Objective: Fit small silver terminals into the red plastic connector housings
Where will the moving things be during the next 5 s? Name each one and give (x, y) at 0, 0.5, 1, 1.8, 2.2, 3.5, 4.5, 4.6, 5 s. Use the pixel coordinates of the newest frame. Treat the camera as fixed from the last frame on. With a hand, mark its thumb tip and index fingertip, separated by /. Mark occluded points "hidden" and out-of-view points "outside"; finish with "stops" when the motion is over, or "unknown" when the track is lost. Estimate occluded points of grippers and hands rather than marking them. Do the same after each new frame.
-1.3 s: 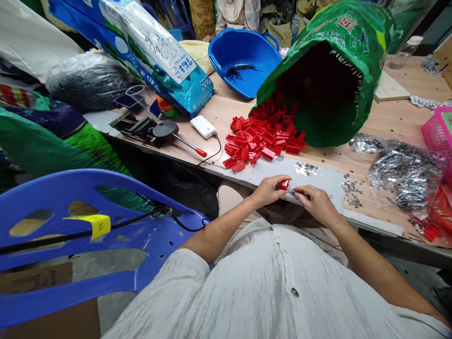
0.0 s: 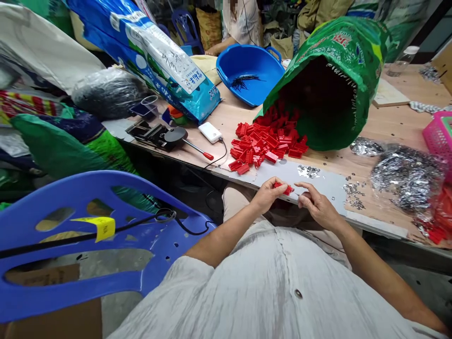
red plastic connector housing: (285, 188) (290, 191) (290, 207) hidden hidden hidden hidden hidden hidden
red plastic connector housing: hidden hidden hidden hidden (279, 197) (294, 192) stops
small yellow-handled pick tool: (302, 195) (302, 193) hidden hidden hidden (352, 176) (310, 197) (310, 197) (317, 189)
left hand: (288, 187)/(283, 188) (288, 185)/(290, 188) (291, 200)/(287, 205) (285, 210)/(285, 206) (273, 186)/(286, 194) (299, 201)/(294, 186) (301, 203)/(301, 191) (301, 203)/(301, 191) (301, 202)/(298, 187)
right hand: (301, 196)/(295, 186) (298, 196)/(291, 188) (302, 186)/(294, 184) (277, 160)/(278, 157) (284, 189)/(279, 191) (346, 177)/(347, 175) (306, 198)/(298, 198) (306, 198)/(298, 198) (309, 193)/(309, 192)

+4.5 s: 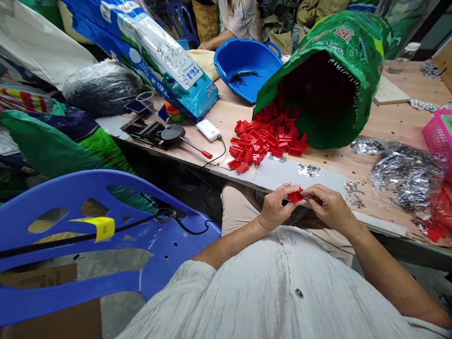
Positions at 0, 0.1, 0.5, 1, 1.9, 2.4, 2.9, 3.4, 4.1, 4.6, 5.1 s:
red plastic connector housing: (295, 196) (295, 196) (295, 195) (294, 195) (296, 194) (297, 195) (297, 197) (299, 200) (300, 205) (295, 198) (290, 191)
small yellow-handled pick tool: (311, 197) (311, 197) (318, 188) (312, 197) (314, 195) (315, 196) (315, 196) (317, 191) (314, 198) (322, 188) (329, 171)
left hand: (302, 202)/(302, 190) (302, 202)/(302, 190) (302, 202)/(299, 187) (304, 204)/(300, 190) (304, 202)/(301, 187) (304, 203)/(302, 189) (305, 204)/(303, 189) (307, 207)/(305, 193) (309, 214)/(305, 200) (298, 206)/(290, 194) (296, 199)/(290, 187)
right hand: (307, 198)/(299, 198) (307, 198)/(299, 197) (310, 192)/(310, 191) (305, 201)/(301, 202) (310, 197)/(308, 197) (309, 197)/(308, 199) (307, 197)/(305, 198) (308, 198)/(311, 197) (308, 206)/(310, 203) (311, 192)/(310, 190) (326, 174)/(326, 176)

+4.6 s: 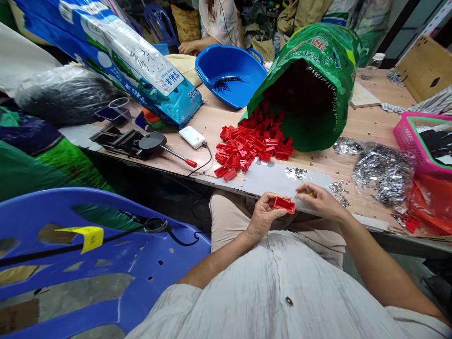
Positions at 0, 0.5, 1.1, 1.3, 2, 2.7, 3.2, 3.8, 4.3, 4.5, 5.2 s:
red plastic connector housing: (284, 204) (279, 197) (281, 199) (282, 201) (279, 194) (279, 190) (279, 190) (277, 193) (280, 196) (281, 198) (276, 217)
small yellow-handled pick tool: (309, 191) (316, 173) (300, 188) (298, 192) (298, 190) (293, 197) (291, 197) (296, 195) (294, 198) (294, 199) (310, 190)
left hand: (287, 212)/(279, 200) (285, 205)/(279, 193) (292, 206)/(284, 193) (293, 208)/(287, 195) (288, 201)/(283, 189) (284, 198)/(288, 186) (284, 198)/(288, 189) (283, 201)/(283, 190) (276, 190)/(276, 195) (277, 190)/(281, 193) (280, 209)/(276, 213)
right hand: (299, 196)/(298, 194) (313, 176)/(313, 178) (290, 194)/(290, 192) (288, 195)/(289, 194) (296, 195)/(289, 190) (292, 199)/(286, 197) (291, 199)/(286, 199) (296, 200)/(290, 196) (289, 203)/(282, 189) (291, 203)/(283, 192) (305, 191)/(302, 188)

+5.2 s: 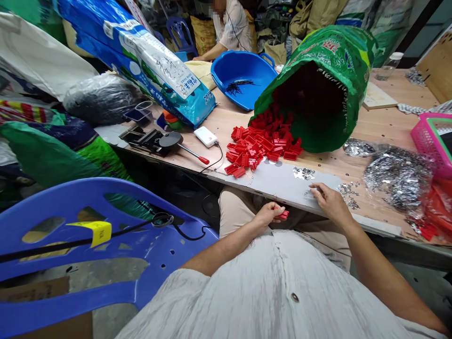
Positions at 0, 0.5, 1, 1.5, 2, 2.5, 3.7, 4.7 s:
red plastic connector housing: (239, 173) (239, 173) (239, 173) (242, 178) (272, 188) (280, 191) (286, 194) (289, 199)
small yellow-handled pick tool: (317, 189) (303, 175) (300, 173) (305, 176) (297, 182) (307, 183) (345, 187) (308, 194)
left hand: (287, 207)/(282, 211) (280, 215)/(280, 208) (236, 176)/(234, 171) (244, 182)/(242, 181) (275, 192)/(275, 183) (283, 196)/(283, 187) (293, 200)/(285, 188) (299, 207)/(293, 195)
right hand: (312, 191)/(309, 188) (300, 177)/(298, 175) (297, 176)/(298, 177) (301, 178)/(301, 178) (288, 184)/(289, 186) (301, 185)/(299, 186) (341, 189)/(340, 188) (305, 198)/(300, 196)

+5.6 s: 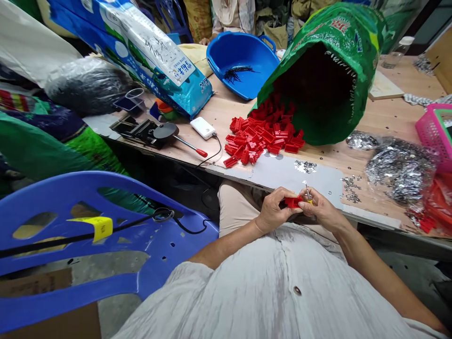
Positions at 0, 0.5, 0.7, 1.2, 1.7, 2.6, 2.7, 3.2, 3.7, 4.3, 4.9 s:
red plastic connector housing: (294, 202) (292, 198) (286, 191) (284, 187) (288, 190) (283, 185) (285, 185) (286, 185) (285, 186) (287, 191) (287, 199)
small yellow-handled pick tool: (308, 195) (308, 197) (314, 179) (311, 177) (307, 189) (302, 189) (301, 191) (299, 191) (297, 192) (301, 193) hidden
left hand: (304, 212)/(298, 199) (297, 206)/(287, 194) (290, 195)/(282, 185) (287, 190)/(282, 180) (297, 200)/(294, 184) (290, 193)/(290, 182) (290, 193)/(292, 182) (291, 193)/(293, 183) (291, 194)/(292, 185) (285, 183)/(282, 190) (287, 193)/(284, 198)
right hand: (300, 202)/(302, 198) (301, 202)/(298, 196) (308, 182)/(307, 180) (308, 181)/(308, 181) (297, 192)/(299, 189) (300, 192)/(296, 187) (299, 193)/(295, 189) (299, 194)/(293, 193) (296, 193)/(292, 192) (296, 198)/(289, 186) (306, 193)/(296, 190)

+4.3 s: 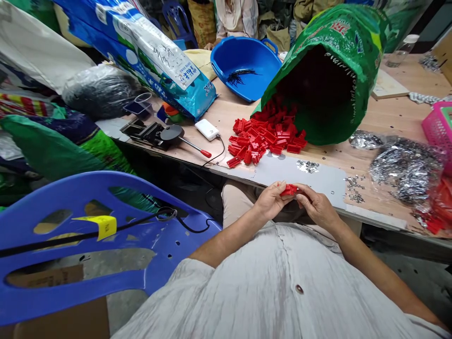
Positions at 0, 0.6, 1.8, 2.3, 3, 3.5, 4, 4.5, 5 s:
red plastic connector housing: (234, 162) (234, 162) (234, 162) (232, 162) (272, 180) (269, 183) (277, 189) (282, 190) (284, 193)
small yellow-handled pick tool: (302, 192) hidden (374, 187) (351, 188) (311, 189) (310, 190) (307, 189) (299, 190) (300, 191)
left hand: (287, 182)/(284, 189) (289, 192)/(286, 197) (238, 167)/(232, 161) (236, 165)/(233, 158) (267, 178)/(275, 177) (273, 180)/(278, 176) (282, 190)/(280, 177) (291, 195)/(287, 186) (293, 197)/(290, 187)
right hand: (298, 197)/(291, 185) (307, 192)/(297, 189) (368, 190)/(371, 189) unknown

